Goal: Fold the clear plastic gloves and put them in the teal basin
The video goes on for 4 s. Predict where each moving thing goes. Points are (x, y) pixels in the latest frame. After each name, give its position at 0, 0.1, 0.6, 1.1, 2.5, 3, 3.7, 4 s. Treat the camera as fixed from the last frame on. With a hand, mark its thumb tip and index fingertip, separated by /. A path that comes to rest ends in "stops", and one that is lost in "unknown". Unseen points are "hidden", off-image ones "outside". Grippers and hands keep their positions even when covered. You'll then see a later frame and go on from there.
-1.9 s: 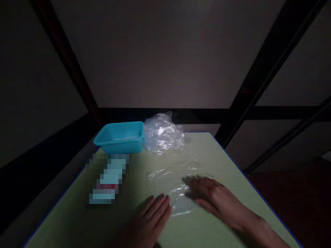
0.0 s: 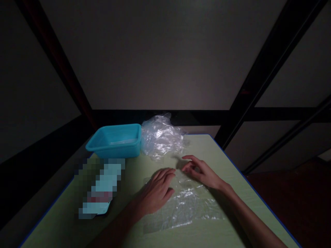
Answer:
clear plastic glove: (179, 197) (179, 197) (180, 197) (181, 198) (193, 207) (186, 204) (181, 205) (184, 212)
left hand: (170, 189)/(177, 177) (170, 189)/(178, 176) (165, 185)/(172, 178) (168, 191)/(175, 192) (175, 199)/(186, 191) (166, 185)/(173, 183) (159, 179)/(166, 176) (162, 197)/(169, 200)
right hand: (186, 170)/(181, 161) (185, 174)/(179, 165) (195, 169)/(188, 161) (194, 167)/(186, 162) (201, 169)/(186, 158) (205, 171)/(188, 162) (198, 175)/(182, 168) (194, 190)/(185, 189)

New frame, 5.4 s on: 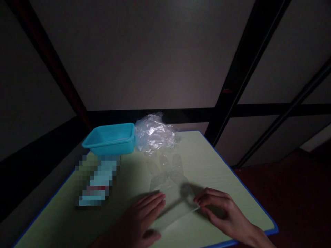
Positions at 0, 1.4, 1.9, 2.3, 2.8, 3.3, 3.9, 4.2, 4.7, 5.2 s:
clear plastic glove: (172, 194) (169, 190) (170, 181) (168, 179) (167, 178) (168, 178) (167, 178) (166, 178) (165, 176) (165, 176)
left hand: (157, 231)/(169, 203) (155, 221)/(166, 223) (160, 182)/(163, 184) (153, 173)/(152, 170) (149, 192)/(148, 172) (151, 189)/(149, 169) (150, 189)/(149, 169) (148, 190)/(147, 172) (148, 185)/(152, 180) (158, 178)/(162, 169)
right hand: (201, 207)/(198, 212) (188, 205)/(176, 198) (182, 181)/(182, 193) (177, 173)/(185, 183) (177, 174)/(184, 182) (179, 175)/(180, 176) (185, 177)/(180, 167) (183, 176)/(180, 167) (181, 170)/(176, 167) (172, 175)/(165, 165)

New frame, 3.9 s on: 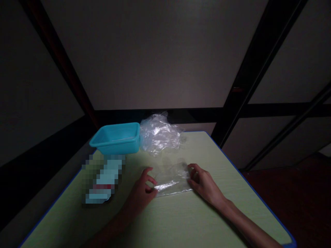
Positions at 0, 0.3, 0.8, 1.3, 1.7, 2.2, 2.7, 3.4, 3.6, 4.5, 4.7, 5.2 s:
clear plastic glove: (172, 180) (171, 180) (169, 178) (169, 177) (170, 177) (170, 178) (170, 177) (170, 173) (170, 174) (168, 193) (164, 193) (167, 193)
left hand: (155, 190)/(153, 170) (153, 191)/(152, 173) (152, 186)/(156, 181) (163, 180)/(167, 170) (172, 187)/(168, 168) (166, 190)/(166, 169) (155, 201)/(162, 195) (157, 190)/(159, 195) (154, 186)/(157, 192) unknown
right hand: (191, 180)/(186, 169) (189, 178)/(185, 169) (187, 172)/(181, 169) (177, 177)/(170, 167) (171, 186)/(171, 167) (175, 189)/(173, 169) (188, 192)/(182, 192) (188, 183)/(185, 188) (191, 180)/(187, 184) (184, 173)/(183, 169) (187, 184)/(182, 180) (183, 181)/(180, 182)

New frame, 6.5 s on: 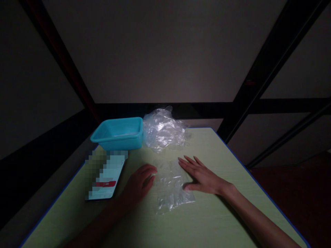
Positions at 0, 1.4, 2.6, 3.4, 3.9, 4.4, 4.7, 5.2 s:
clear plastic glove: (172, 186) (172, 185) (173, 182) (167, 182) (168, 175) (170, 171) stops
left hand: (152, 176)/(158, 175) (150, 185)/(161, 181) (164, 193)/(169, 193) (146, 202)/(151, 183) (144, 189)/(150, 174) (147, 181)/(148, 167) (149, 178)/(149, 165) (148, 177)/(149, 165)
right hand: (183, 193)/(177, 162) (192, 202)/(195, 204) (187, 196)/(179, 188) (187, 193)/(178, 187) (184, 172)/(192, 183) (183, 165)/(185, 174) (183, 164)/(183, 172) (182, 162)/(182, 169)

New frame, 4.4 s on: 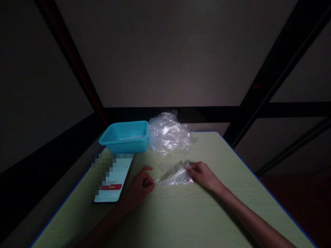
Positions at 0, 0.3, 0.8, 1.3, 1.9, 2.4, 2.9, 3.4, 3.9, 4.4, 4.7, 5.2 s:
clear plastic glove: (175, 176) (175, 176) (174, 174) (174, 175) (173, 175) (177, 176) (182, 176) (182, 176) (181, 177) (178, 174) (179, 173) (178, 171)
left hand: (153, 185)/(153, 171) (154, 182)/(154, 169) (154, 181)/(154, 169) (154, 182)/(153, 169) (154, 184)/(155, 170) (154, 180)/(153, 170) (183, 198)/(186, 173) (181, 198)/(184, 173) (169, 194)/(177, 174) (171, 194)/(178, 187) (171, 193)/(178, 187) (171, 188)/(177, 182)
right hand: (188, 170)/(191, 179) (189, 169)/(189, 177) (187, 167)/(188, 174) (187, 167)/(188, 174) (189, 169)/(186, 162) (196, 166)/(191, 163) (186, 191)/(181, 167) (186, 194)/(181, 167) (187, 193)/(181, 167) (191, 181)/(187, 183) (192, 177)/(187, 181) (193, 175)/(189, 179)

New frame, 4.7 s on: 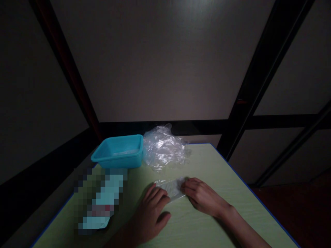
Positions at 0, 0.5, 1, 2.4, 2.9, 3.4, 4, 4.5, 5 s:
clear plastic glove: (173, 189) (173, 188) (188, 207) (171, 200) (170, 197) (170, 195) (170, 194) stops
left hand: (166, 213)/(173, 206) (165, 207)/(172, 200) (179, 224)/(176, 224) (164, 192)/(158, 182) (163, 191)/(163, 190) stops
right hand: (187, 193)/(182, 198) (187, 191)/(184, 195) (185, 183)/(185, 179) (175, 190)/(178, 173) (175, 196)/(174, 184) (175, 194)/(174, 187) (176, 193)/(175, 187) (177, 190)/(174, 188) (177, 190)/(175, 189)

